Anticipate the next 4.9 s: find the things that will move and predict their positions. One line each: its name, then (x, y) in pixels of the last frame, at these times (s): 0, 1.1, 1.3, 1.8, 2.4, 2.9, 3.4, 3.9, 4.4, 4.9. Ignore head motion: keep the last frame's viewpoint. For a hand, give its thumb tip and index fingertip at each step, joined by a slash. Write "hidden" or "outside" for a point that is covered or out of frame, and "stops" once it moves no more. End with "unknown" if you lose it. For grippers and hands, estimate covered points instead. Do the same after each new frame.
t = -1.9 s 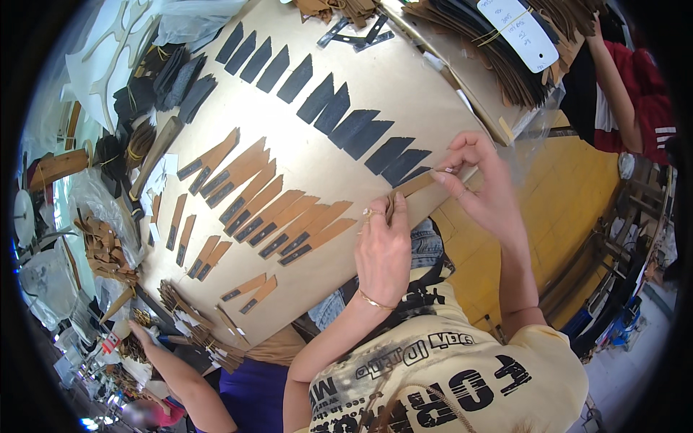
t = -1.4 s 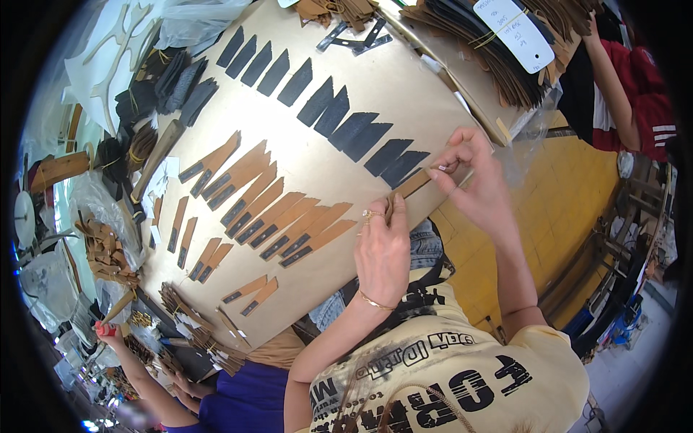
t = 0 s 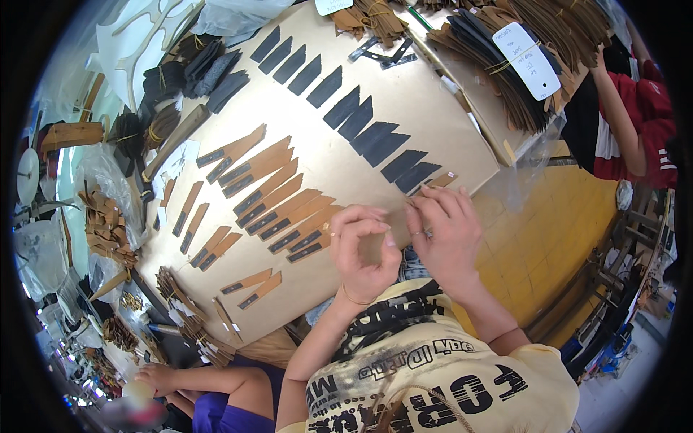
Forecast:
brown leather strip: (424, 191) (423, 191) (422, 188) (431, 183) (442, 171) (429, 186) (424, 189) (417, 195) (420, 194) (403, 202)
black angled patch: (423, 186) (425, 186) (425, 183) (434, 176) (438, 173) (422, 189) (421, 185) (414, 188) (418, 187) hidden
small white paper slip: hidden hidden hidden hidden (171, 208) (260, 210) (409, 204) (400, 197) (404, 195) (395, 192)
left hand: (391, 229)/(385, 221) (402, 214)/(408, 199) (406, 212)/(408, 197) (405, 208)/(408, 192) (169, 211)/(166, 209) (252, 232)/(250, 222) (389, 221)/(404, 210) (376, 225)/(391, 209) (393, 233)/(407, 209) (432, 241)/(428, 206)
right hand: (413, 213)/(416, 200) (427, 201)/(429, 200) (427, 198)/(430, 197) (446, 182)/(447, 181) (448, 177)/(451, 168) (435, 189)/(440, 184) (428, 197)/(434, 191) (402, 230)/(413, 204) (454, 188)/(461, 172) (449, 195)/(453, 197)

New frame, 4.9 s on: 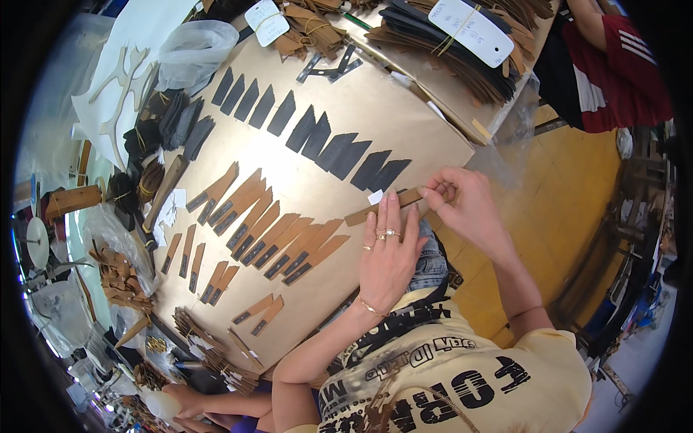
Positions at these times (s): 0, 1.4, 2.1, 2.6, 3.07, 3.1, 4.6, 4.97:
brown leather strip: (384, 207) (387, 206) (393, 195) (377, 265) (248, 342) (247, 341) (241, 348) (241, 348)
brown leather strip: (267, 317) (267, 317) (267, 317) (267, 317) (267, 317) (267, 317) (409, 209) (399, 197)
small white paper slip: (376, 198) (380, 196) hidden hidden (252, 353) (251, 353) (241, 355) (241, 355)
left hand: (424, 238)/(411, 205) (422, 233)/(412, 201) (332, 271)/(320, 256) (373, 277)/(364, 261) (252, 346)/(247, 349) (251, 346)/(246, 350) (397, 222)/(399, 209) (380, 228)/(374, 219)
right hand: (428, 190)/(434, 190) (436, 198)/(428, 187) (423, 193)/(425, 169) (397, 258)/(395, 241) (328, 250)/(316, 234) (328, 249)/(316, 233) (422, 206)/(415, 165) (409, 189)/(405, 153)

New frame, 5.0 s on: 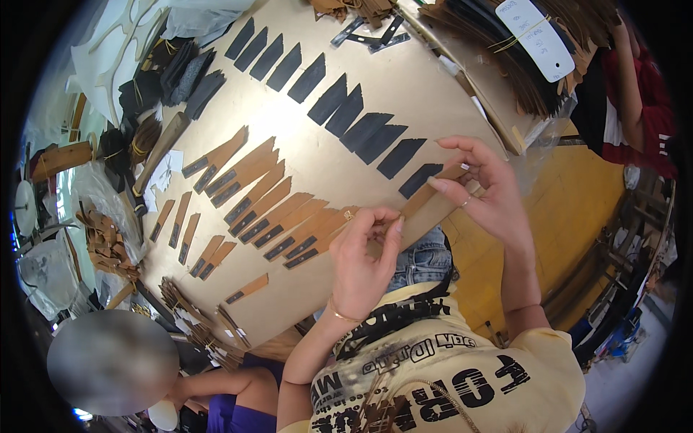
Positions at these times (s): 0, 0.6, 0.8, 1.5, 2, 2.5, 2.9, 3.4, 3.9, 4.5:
brown leather strip: (426, 193) (418, 186) (417, 186) (417, 186) (419, 184) (419, 183) (420, 181) (421, 177) (418, 177) (417, 181)
left hand: (398, 222)/(393, 210) (392, 215)/(393, 207) (394, 216)/(396, 202) (394, 227)/(403, 199) (394, 234)/(402, 195) (395, 232)/(400, 196) (396, 231)/(400, 195) (393, 221)/(396, 193) (397, 218)/(394, 203) (403, 215)/(406, 195)
right hand: (437, 185)/(439, 146) (428, 182)/(435, 151) (428, 180)/(437, 151) (428, 179)/(439, 152) (437, 171)/(446, 141) (434, 170)/(447, 143) (443, 177)/(441, 159) (433, 215)/(416, 186) (415, 196)/(417, 178) (426, 174)/(425, 160)

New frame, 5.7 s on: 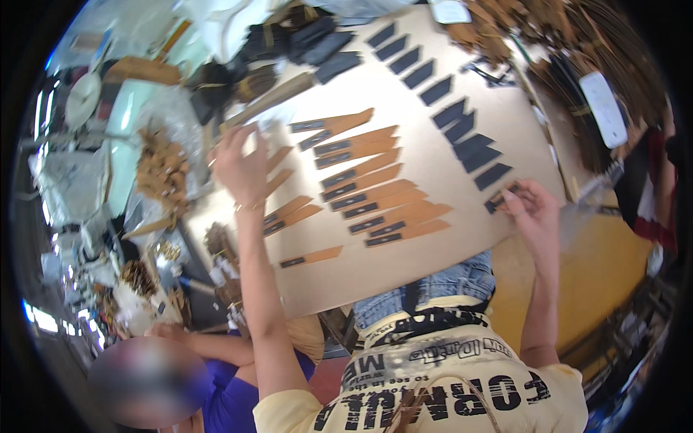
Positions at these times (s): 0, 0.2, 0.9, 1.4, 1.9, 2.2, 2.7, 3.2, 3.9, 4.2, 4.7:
brown leather strip: (501, 199) (497, 200) (495, 200) (494, 201) (493, 204) (507, 224) (277, 285) stops
brown leather strip: (312, 257) (312, 257) (312, 257) (312, 257) (312, 257) (312, 257) (312, 257) (308, 259) (470, 244) (492, 241) (496, 229)
black angled patch: (492, 176) (492, 176) (492, 176) (492, 176) (492, 176) (492, 176) (492, 176) (492, 176) (487, 194) (492, 187) (492, 187)
small white paper slip: (260, 128) (403, 173) (482, 206) (479, 204) (490, 204) (413, 246) (277, 304) (277, 302) stops
left hand: (262, 133)/(257, 126) (374, 191)/(385, 178) (476, 230)/(482, 216) (463, 250)/(471, 236) (479, 233)/(478, 212) (496, 236)/(497, 215) (279, 296)/(270, 291) (297, 272)/(284, 257) (452, 250)/(455, 243) (469, 251)/(474, 240) (483, 241)/(487, 228)
right hand: (507, 193)/(508, 183) (503, 196)/(504, 185) (499, 202)/(500, 189) (485, 253)/(478, 215) (514, 201)/(524, 185) (524, 227)/(534, 222) (425, 232)/(423, 219) (328, 267)/(317, 255) (491, 221)/(500, 192) (514, 235)/(503, 209) (511, 231)/(506, 182)

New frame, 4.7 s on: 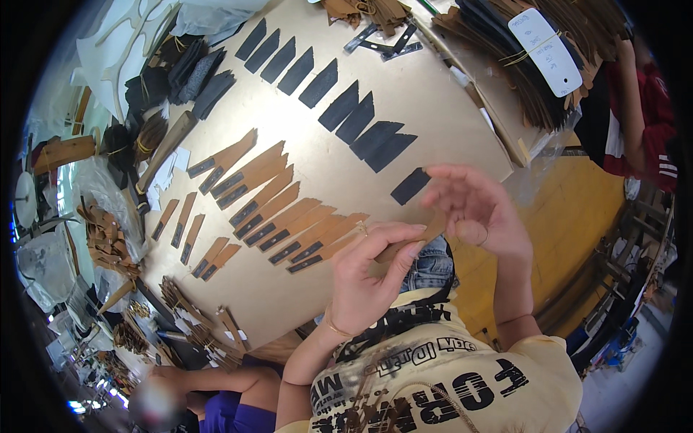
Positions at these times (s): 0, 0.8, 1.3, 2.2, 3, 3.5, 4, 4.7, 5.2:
brown leather strip: (420, 235) (422, 230) (412, 192) stops
left hand: (413, 245)/(414, 230) (406, 244)/(408, 233) (390, 218)/(386, 208) (384, 229)/(392, 203) (388, 232)/(394, 198) stops
right hand: (440, 233)/(428, 170) (443, 232)/(447, 209) (425, 186)/(431, 156) (422, 187)/(434, 153) (420, 185)/(437, 156) (423, 183)/(437, 155) (422, 183)/(434, 156) (438, 185)/(449, 156) (436, 181)/(451, 143)

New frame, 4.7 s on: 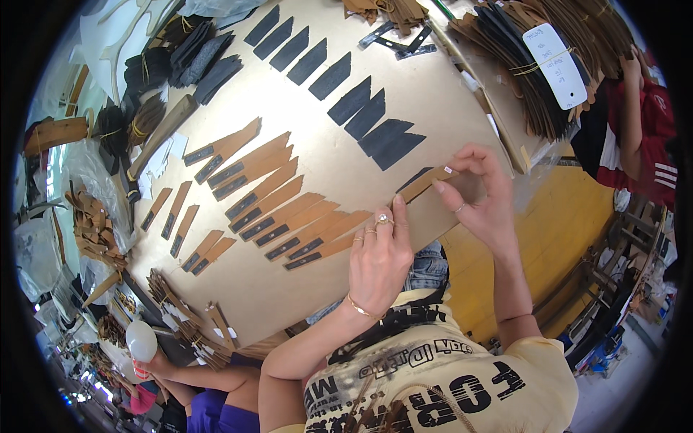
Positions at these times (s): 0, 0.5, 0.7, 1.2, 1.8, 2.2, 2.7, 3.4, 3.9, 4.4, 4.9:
brown leather strip: (417, 187) (415, 187) (415, 187) (415, 187) (418, 185) (419, 183) (424, 177) (393, 176) (418, 174) (427, 173) (428, 164)
left hand: (387, 233)/(396, 194) (386, 233)/(395, 196) (387, 233)/(396, 196) (387, 232)/(396, 195) (389, 231)/(397, 194) (392, 230)/(397, 194) (395, 221)/(398, 188) (371, 200)/(368, 177) (399, 194)/(389, 188) (412, 189)/(403, 185) (402, 187)/(404, 166)
right hand: (441, 186)/(454, 158) (439, 182)/(457, 146) (438, 183)/(456, 146) (441, 180)/(459, 145) (440, 167)/(452, 136) (446, 164)/(456, 145) (463, 178)/(447, 159) (394, 203)/(390, 187) (414, 168)/(410, 155) (428, 176)/(425, 162) (429, 161)/(425, 144)

